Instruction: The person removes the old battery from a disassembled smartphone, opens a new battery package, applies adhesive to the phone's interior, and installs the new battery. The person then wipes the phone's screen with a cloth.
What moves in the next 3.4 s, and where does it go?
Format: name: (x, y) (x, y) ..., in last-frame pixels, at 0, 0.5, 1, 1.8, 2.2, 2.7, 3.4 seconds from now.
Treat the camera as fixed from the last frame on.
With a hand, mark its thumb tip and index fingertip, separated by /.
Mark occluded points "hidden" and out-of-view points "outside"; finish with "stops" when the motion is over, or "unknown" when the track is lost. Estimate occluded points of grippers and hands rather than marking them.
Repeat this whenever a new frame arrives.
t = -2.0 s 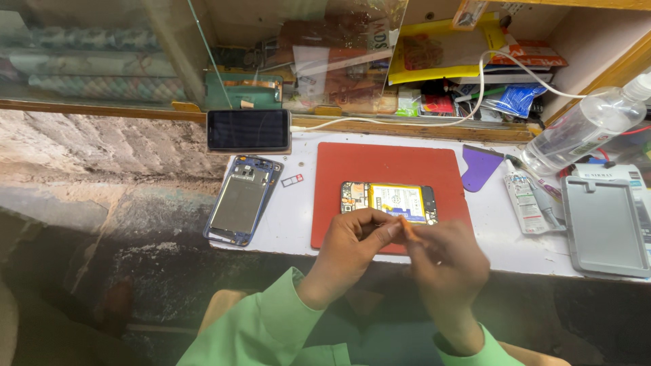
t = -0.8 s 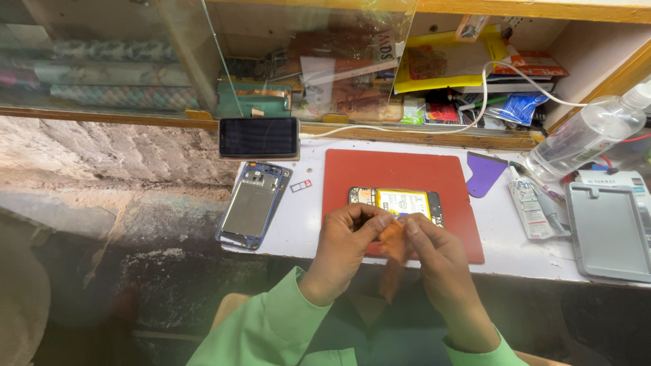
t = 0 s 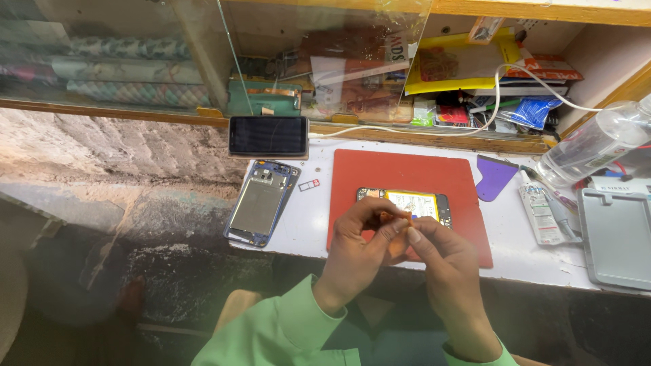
orange cloth: (397, 240) (409, 250) (393, 276) (454, 238) (466, 240) (519, 248) (546, 243)
black-screened smartphone: (269, 136) (269, 136) (269, 136) (269, 136) (269, 136) (296, 133) (299, 137)
left hand: (400, 223)/(400, 216) (412, 241)/(414, 222) (398, 232)/(405, 236) (298, 200)/(240, 174) (294, 186)/(240, 164) (275, 125)/(252, 126) outside
right hand: (414, 234)/(401, 230) (434, 232)/(414, 228) (410, 240)/(406, 226) (476, 224)/(470, 216) (494, 227)/(492, 218) (543, 231)/(541, 231) (573, 239)/(567, 240)

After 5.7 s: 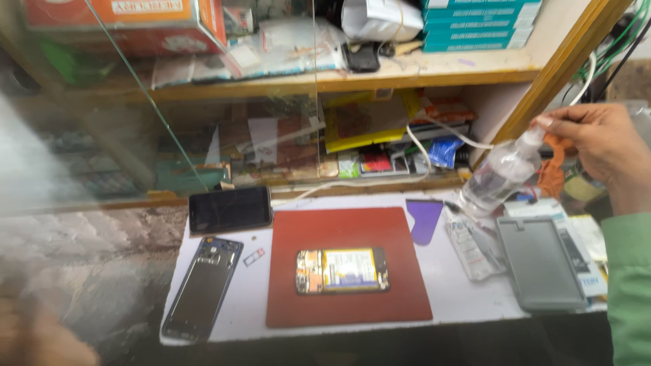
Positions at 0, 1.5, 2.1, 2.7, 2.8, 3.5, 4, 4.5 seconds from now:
orange cloth: (553, 163) (331, 292) (321, 296) (202, 218) (203, 218) (183, 245) (198, 244) (198, 245)
left hand: (74, 331)/(53, 320) (336, 315)/(332, 292) (324, 298)/(326, 293) (195, 196)/(200, 204) (195, 197)/(199, 204) (166, 221)/(174, 221) (188, 219)/(195, 220) (191, 218)/(197, 221)
right hand: (547, 118)/(541, 123) (342, 300)/(340, 286) (338, 296)/(327, 293) (274, 208)/(279, 201) (274, 211)/(278, 202) (393, 284)/(380, 273) (277, 215)/(282, 204) (271, 221)/(268, 206)

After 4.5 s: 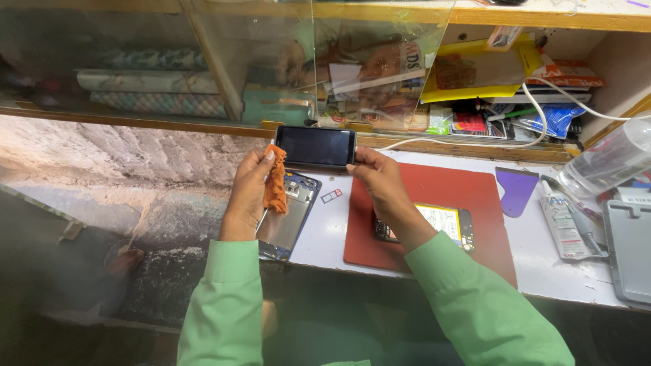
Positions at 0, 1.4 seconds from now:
orange cloth: (275, 181) (351, 241)
left hand: (271, 153)/(275, 157) (373, 222)/(370, 220)
right hand: (350, 168)/(347, 152) (611, 265)/(613, 252)

